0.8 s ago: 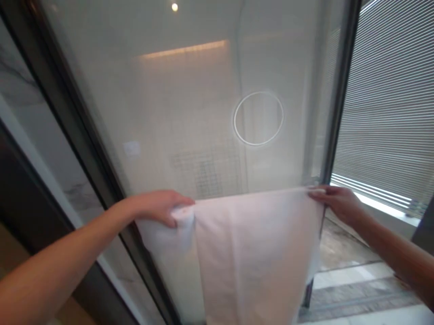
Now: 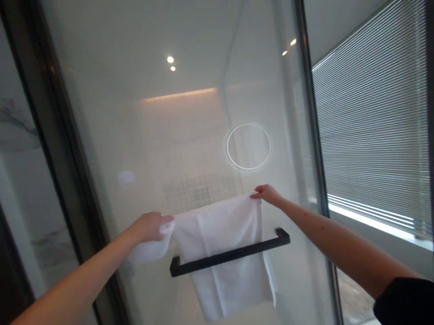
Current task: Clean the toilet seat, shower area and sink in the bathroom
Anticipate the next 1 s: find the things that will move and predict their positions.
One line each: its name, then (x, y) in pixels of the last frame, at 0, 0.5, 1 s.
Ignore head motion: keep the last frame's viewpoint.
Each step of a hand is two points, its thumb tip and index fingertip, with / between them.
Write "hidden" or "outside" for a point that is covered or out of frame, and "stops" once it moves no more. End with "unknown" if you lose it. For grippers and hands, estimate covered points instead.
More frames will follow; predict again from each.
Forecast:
white hand towel: (227, 255) (232, 241) (237, 248)
small rolled white towel: (152, 246) (167, 223) (171, 228)
left hand: (158, 232)/(172, 219) (172, 217)/(179, 204) (176, 216)/(182, 206)
right hand: (249, 196)/(258, 194) (259, 190)/(266, 191) (260, 196)/(266, 195)

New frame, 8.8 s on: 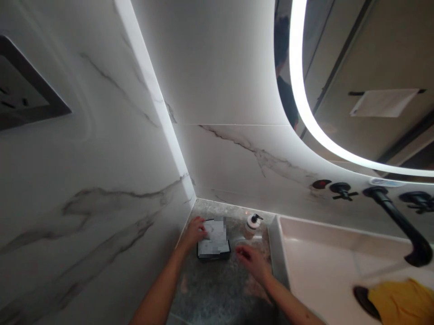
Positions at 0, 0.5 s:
right hand: (238, 254)/(234, 254) (211, 243)/(210, 233)

